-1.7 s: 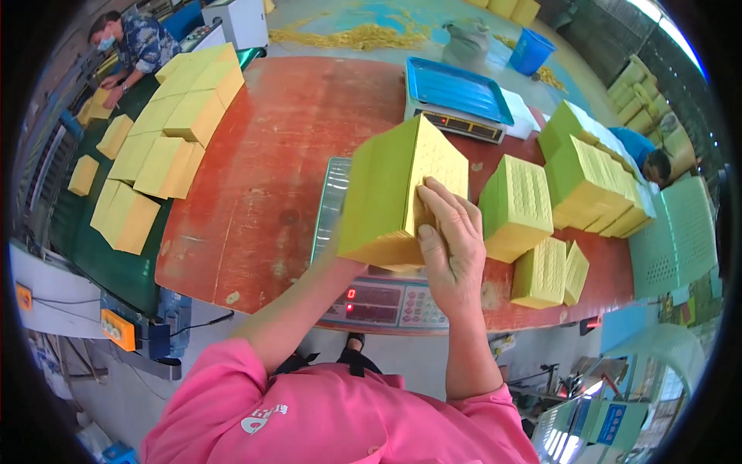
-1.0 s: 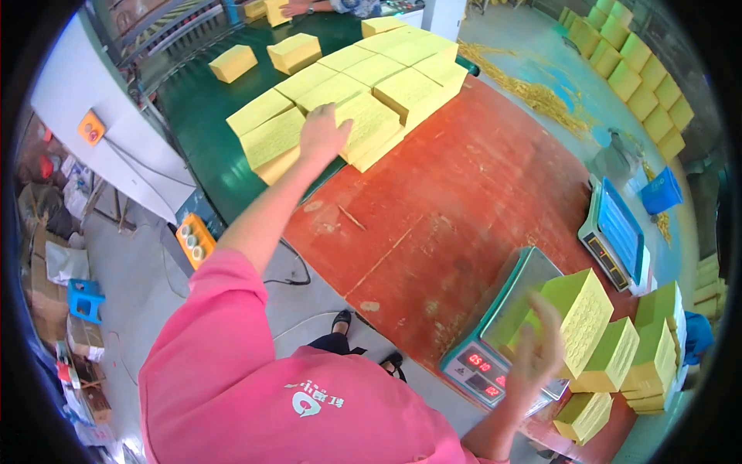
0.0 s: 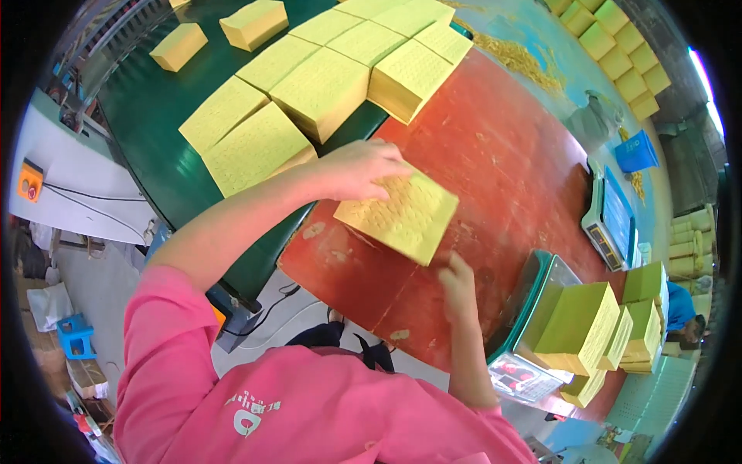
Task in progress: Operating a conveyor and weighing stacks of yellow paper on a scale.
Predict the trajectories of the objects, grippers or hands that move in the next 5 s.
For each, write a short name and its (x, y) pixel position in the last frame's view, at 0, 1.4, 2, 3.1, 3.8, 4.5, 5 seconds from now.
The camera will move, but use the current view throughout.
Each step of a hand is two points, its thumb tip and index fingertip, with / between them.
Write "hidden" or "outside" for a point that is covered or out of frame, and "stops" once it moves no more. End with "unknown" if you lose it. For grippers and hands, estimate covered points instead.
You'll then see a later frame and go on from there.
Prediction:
stack of yellow paper: (398, 211) (413, 351) (426, 302) (458, 288) (443, 301) (457, 293) (473, 302)
left hand: (385, 198)/(406, 173) (405, 341)/(406, 319) (392, 279)/(405, 277) (428, 344)/(436, 286) (410, 273)/(412, 264) (414, 295)/(432, 268) (442, 302)/(465, 275)
right hand: (441, 270)/(433, 257) (438, 373)/(415, 360) (460, 332)/(473, 313) (438, 328)/(476, 299) (467, 330)/(476, 309) (445, 339)/(483, 307) (459, 333)/(470, 301)

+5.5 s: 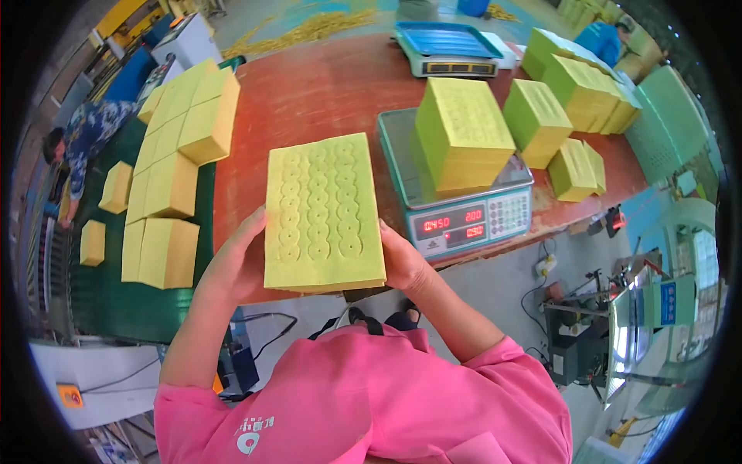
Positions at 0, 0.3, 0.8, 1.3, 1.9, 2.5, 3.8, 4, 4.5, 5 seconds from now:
stack of yellow paper: (464, 133) (464, 133) (464, 133) (464, 133) (451, 165) (454, 155) (455, 153) (455, 153) (455, 153) (441, 161)
stack of yellow paper: (323, 212) (398, 126) (479, 78) (481, 85) (459, 89) (459, 79) (473, 94) (473, 94) (473, 94) (428, 94)
left hand: (265, 209)/(293, 201) (345, 111)/(364, 118) (458, 50)/(453, 70) (461, 57)/(451, 78) (424, 103)/(429, 100) (423, 105)/(429, 110) (390, 193)/(401, 186) (444, 165)/(443, 156) (552, 135)/(547, 126) (389, 143)/(391, 142)
right hand: (375, 217)/(345, 215) (460, 137)/(431, 141) (507, 91)/(493, 96) (506, 94)/(489, 99) (495, 98)/(474, 97) (491, 106)/(469, 106) (543, 227)/(530, 217) (558, 214)/(546, 207) (558, 218)/(547, 215) (468, 125)/(455, 115)

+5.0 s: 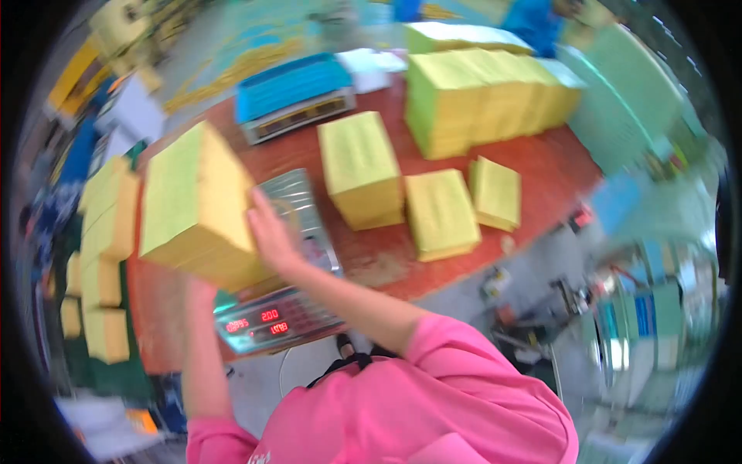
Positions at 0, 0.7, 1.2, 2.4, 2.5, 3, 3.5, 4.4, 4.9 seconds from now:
stack of yellow paper: (241, 255) (275, 304) (315, 290) (587, 169) (589, 160) (591, 140) (582, 130) stops
stack of yellow paper: (195, 203) (224, 237) (219, 287) (594, 136) (594, 130) (597, 113) stops
left hand: (201, 244)/(212, 236) (146, 224)/(181, 209) (154, 237)/(183, 221) (586, 131)/(569, 140) (586, 125)/(570, 133) (592, 105)/(579, 114) (573, 155)/(561, 158) (178, 440)/(185, 428) (99, 305)/(110, 302)
right hand: (253, 213)/(256, 196) (330, 289)/(326, 278) (333, 318)/(314, 294) (572, 187)/(577, 183) (573, 177)/(582, 171) (567, 159)/(585, 152) (579, 180)/(581, 173) (189, 360)/(173, 358) (126, 206)/(132, 205)

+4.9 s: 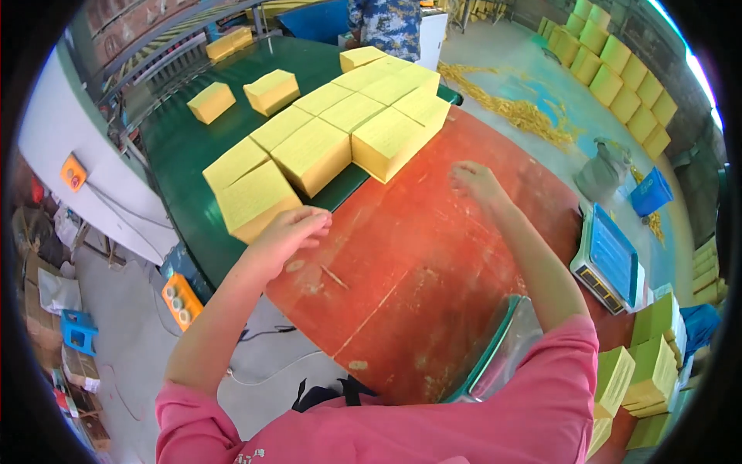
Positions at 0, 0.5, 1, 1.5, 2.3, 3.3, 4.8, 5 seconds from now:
stack of yellow paper: (386, 144) (391, 142) (401, 157) (403, 282) (361, 359) (498, 409) (568, 386) (572, 387)
stack of yellow paper: (423, 113) (417, 112) (430, 131) (452, 233) (426, 286) stops
left hand: (321, 213)/(328, 218) (385, 138)/(381, 125) (387, 158)/(389, 143) (387, 289)/(394, 261) (365, 334)/(366, 327) (466, 382)/(483, 367) (545, 397)/(553, 398) (549, 398)/(559, 398)
right hand: (454, 171)/(449, 170) (436, 106)/(447, 105) (449, 121)/(445, 124) (481, 219)/(473, 220) (365, 395)/(358, 386) outside/(536, 447) (566, 413)/(573, 409) (571, 413)/(579, 409)

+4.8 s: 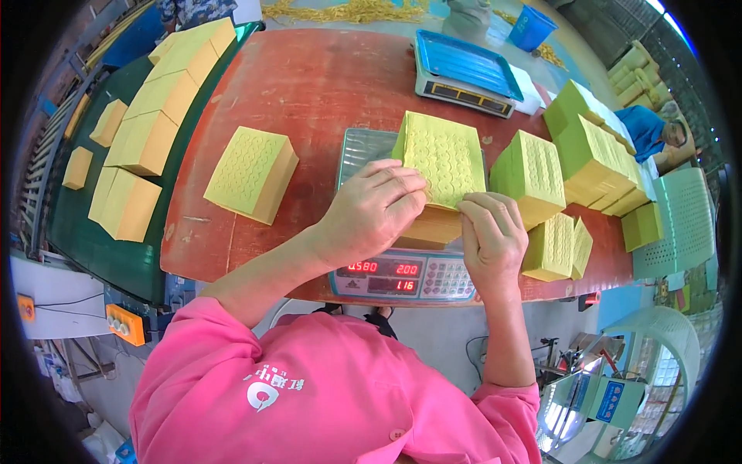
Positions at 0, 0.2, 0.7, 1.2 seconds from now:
left hand: (415, 205)/(417, 199) (417, 203)/(423, 194) (401, 112)/(412, 98) (403, 111)/(408, 93)

